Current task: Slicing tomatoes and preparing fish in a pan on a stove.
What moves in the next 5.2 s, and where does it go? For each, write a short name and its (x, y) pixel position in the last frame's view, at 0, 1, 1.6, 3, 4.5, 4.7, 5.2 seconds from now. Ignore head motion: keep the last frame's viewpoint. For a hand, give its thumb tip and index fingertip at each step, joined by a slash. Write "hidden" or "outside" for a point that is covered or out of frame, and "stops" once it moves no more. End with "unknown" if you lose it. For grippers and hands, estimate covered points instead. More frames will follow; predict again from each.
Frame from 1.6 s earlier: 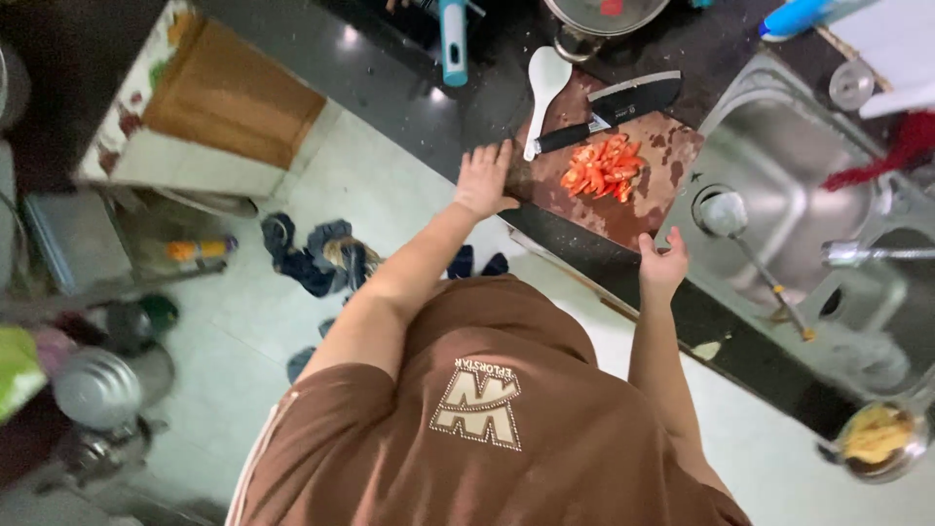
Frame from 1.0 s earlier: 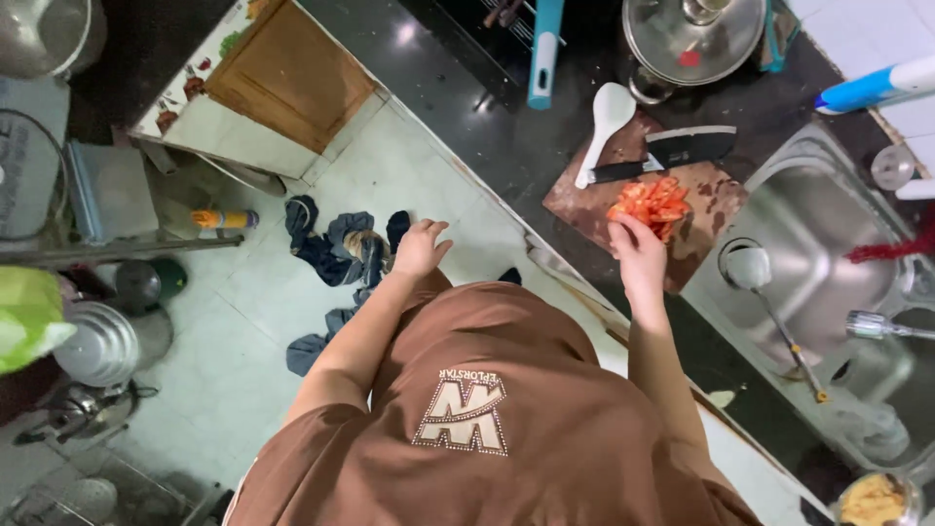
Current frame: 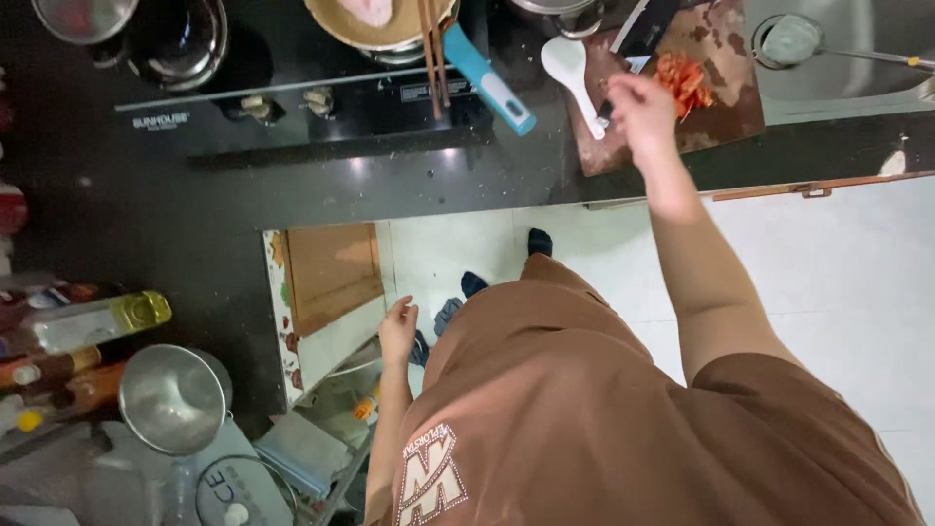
teal-edged brown pot holder: hidden outside outside (399, 104) (407, 167) stops
pair of long wooden chopsticks: (434, 56) (434, 56) (434, 56) (434, 56) (434, 56) (434, 56) (409, 24)
left hand: (412, 307)/(407, 297) (428, 305)/(419, 301) (390, 207)/(379, 196) (423, 121)/(408, 89) (407, 173)/(400, 153) (380, 122)/(382, 76) (415, 81)/(430, 44)
right hand: (611, 88)/(608, 79) outside outside (579, 216)/(566, 198) (538, 216)/(532, 195) (550, 214)/(542, 197) (552, 203)/(544, 186)

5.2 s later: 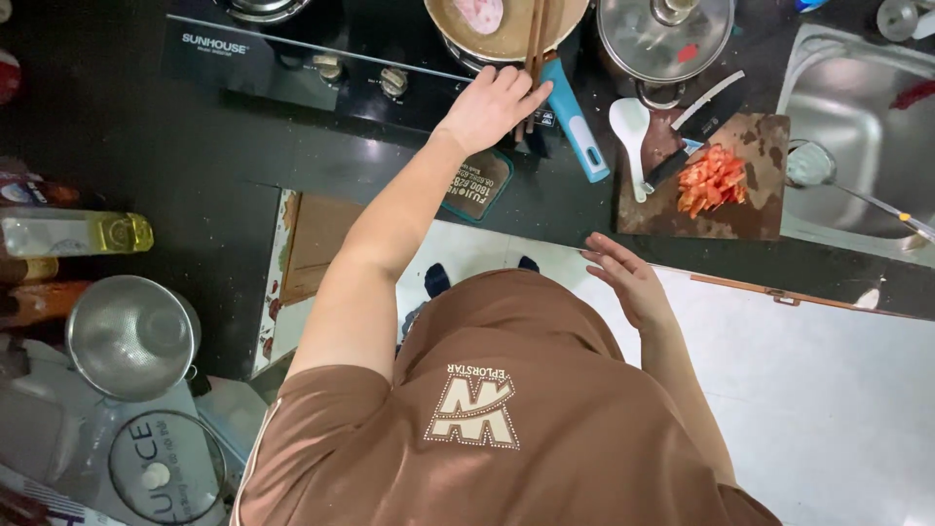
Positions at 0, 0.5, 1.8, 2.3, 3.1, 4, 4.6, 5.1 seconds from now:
pair of long wooden chopsticks: (535, 56) hidden (462, 69) (467, 92) (426, 97) (512, 77) (500, 76) (491, 76)
large pale fish steak: (479, 13) (479, 13) (479, 13) (475, 10) (479, 7) (473, 9) (448, 4) (452, 2)
left hand: (515, 107)/(544, 79) (487, 84)/(497, 58) (449, 130)/(455, 128) (460, 160)/(460, 158) (404, 150)/(412, 150) (551, 168)/(549, 153) (550, 165)/(542, 149) (531, 158)/(529, 142)
right hand: (605, 258)/(596, 237) (611, 251)/(601, 231) (590, 163)/(575, 157) (590, 164)/(580, 150) (585, 168)/(572, 156) (580, 170)/(566, 163) (577, 169)/(564, 167) (576, 169)/(566, 171)

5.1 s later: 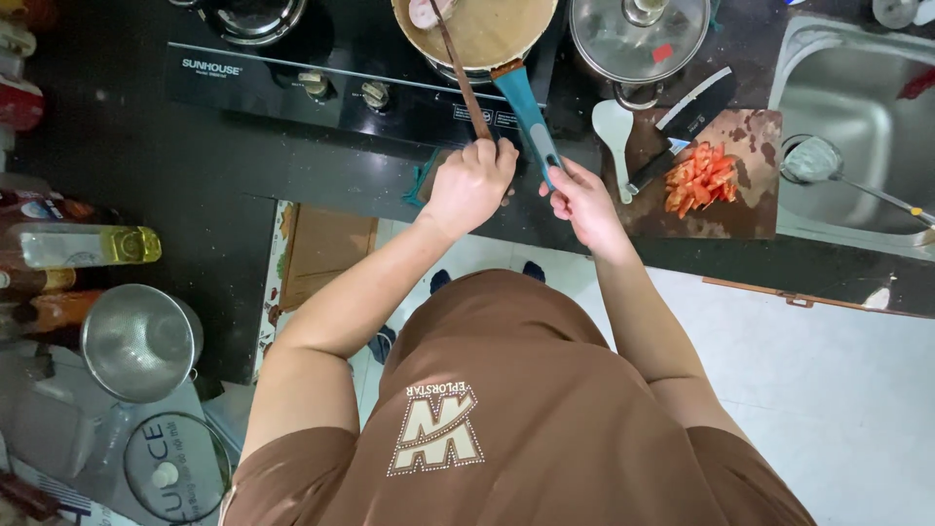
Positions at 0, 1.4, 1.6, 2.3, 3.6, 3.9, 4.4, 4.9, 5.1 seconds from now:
pair of long wooden chopsticks: (463, 80) (375, 57) (359, 63) (392, 96) (424, 49) (422, 37) (492, 8) (490, 56) (489, 62)
frying pan with blue handle: (475, 25) (473, 14) (471, 18) (474, 17) (476, 11) (475, 9) (471, 6) (474, 12) (473, 15)
large pale fish steak: (428, 12) (456, 6) (455, 11) (440, 7) stops
small dark-skinned fish steak: hidden outside outside outside outside outside outside (521, 3) (509, 2)
left hand: (503, 159)/(499, 143) (308, 47)/(343, 63) (263, 58)/(303, 70) (393, 105)/(387, 102) (379, 59)/(396, 63) (376, 40)/(399, 45) (532, 67)/(534, 52) (508, 78)/(499, 69) (501, 88)/(494, 85)

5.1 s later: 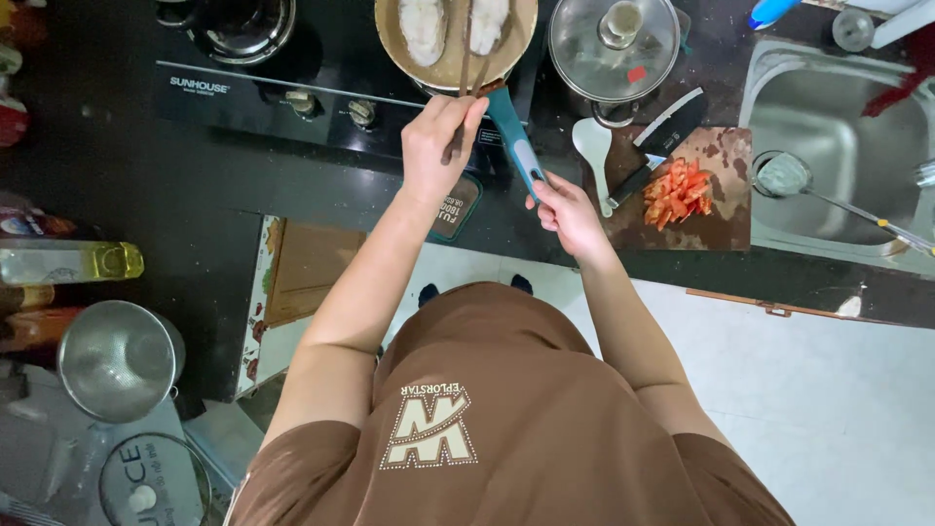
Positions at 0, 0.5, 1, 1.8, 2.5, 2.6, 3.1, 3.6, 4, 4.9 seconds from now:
pair of long wooden chopsticks: (470, 79) (410, 81) (374, 89) (407, 115) (404, 128) (406, 127) (394, 126) (388, 126) (394, 130) (626, 243)
frying pan with blue handle: (456, 35) (456, 37) (458, 44) (458, 49) (457, 53) (457, 53) (454, 50) (496, 92) stops
left hand: (483, 103)/(476, 101) (407, 99)/(408, 94) (357, 113)/(363, 107) (402, 153)/(402, 149) (399, 185)/(397, 178) (398, 187)/(396, 181) (384, 187)/(385, 180) (381, 188)/(380, 181) (397, 210)/(395, 202) (561, 301)/(576, 292)
right hand: (538, 184)/(526, 175) (540, 182)/(528, 177) (539, 183)/(528, 172) (541, 182)/(530, 172) (542, 181)/(532, 173) (543, 181)/(533, 173) (557, 192)/(541, 191) (547, 212)/(539, 206) (517, 247)/(510, 244) (575, 265)/(561, 252)

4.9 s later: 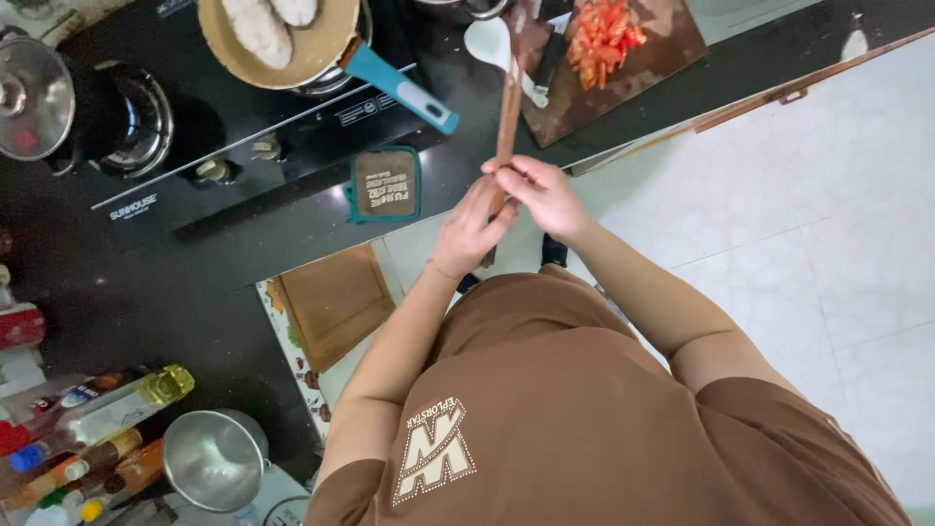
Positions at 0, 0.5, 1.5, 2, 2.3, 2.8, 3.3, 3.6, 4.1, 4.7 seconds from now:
pair of long wooden chopsticks: (507, 129) (648, 14) outside outside stops
frying pan with blue handle: (280, 32) (280, 32) (280, 32) (280, 32) (280, 32) (280, 32) (280, 32) (280, 32) (352, 61) (312, 81)
left hand: (509, 219)/(512, 202) (512, 216)/(516, 182) (460, 304)/(444, 284) (465, 320)/(454, 311) (470, 332)/(463, 323) (481, 367)/(469, 356) (474, 373)/(464, 368) (435, 372)/(427, 367) (404, 386)/(394, 379) (361, 279)/(353, 264)
right hand: (504, 177)/(488, 172) (648, 50)/(649, 54) (648, 14)/outside (633, 47)/(628, 34) (557, 153)/(550, 144) (530, 174)/(523, 167) (493, 161)/(485, 163) (465, 109)/(455, 115) (465, 80)/(459, 85) (458, 178)/(459, 167)

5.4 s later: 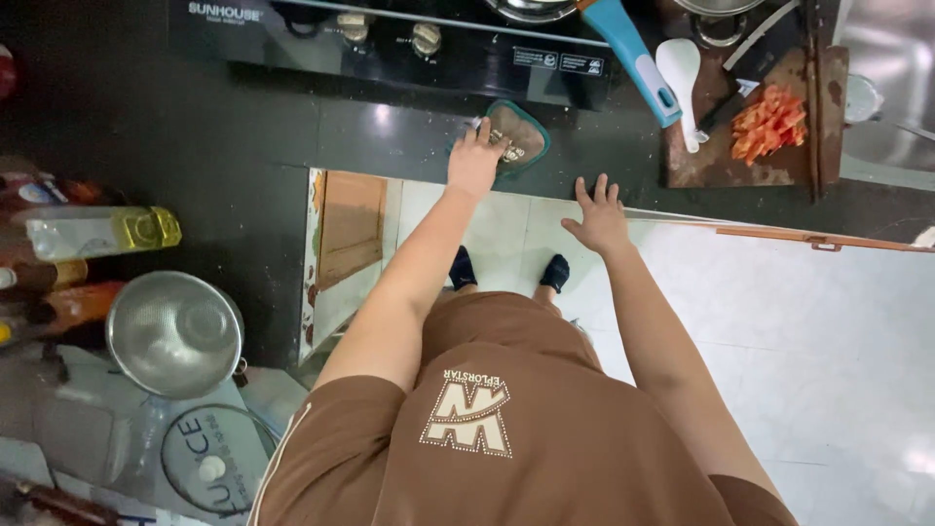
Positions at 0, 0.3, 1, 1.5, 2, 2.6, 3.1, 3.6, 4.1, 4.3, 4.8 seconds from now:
teal-edged brown pot holder: (507, 139) (438, 132) (295, 37) (263, 46) (491, 122) (547, 155) (455, 129) (444, 126) stops
left hand: (491, 153)/(506, 136) (418, 153)/(431, 135) (289, 62)/(296, 23) (278, 73)/(265, 36) (468, 130)/(481, 94) (537, 168)/(558, 145) (446, 151)/(460, 122) (398, 240)/(400, 210) (413, 350)/(410, 335) (420, 381)/(415, 366) (441, 449)/(433, 446)
right hand: (563, 221)/(581, 176) (564, 223)/(580, 177) (565, 224)/(583, 176) (562, 225)/(579, 176) (566, 227)/(584, 176) (566, 229)/(582, 177) (564, 227)/(580, 175) (568, 223)/(582, 171) (581, 247)/(588, 206) (583, 275)/(587, 247) (624, 336)/(631, 323)

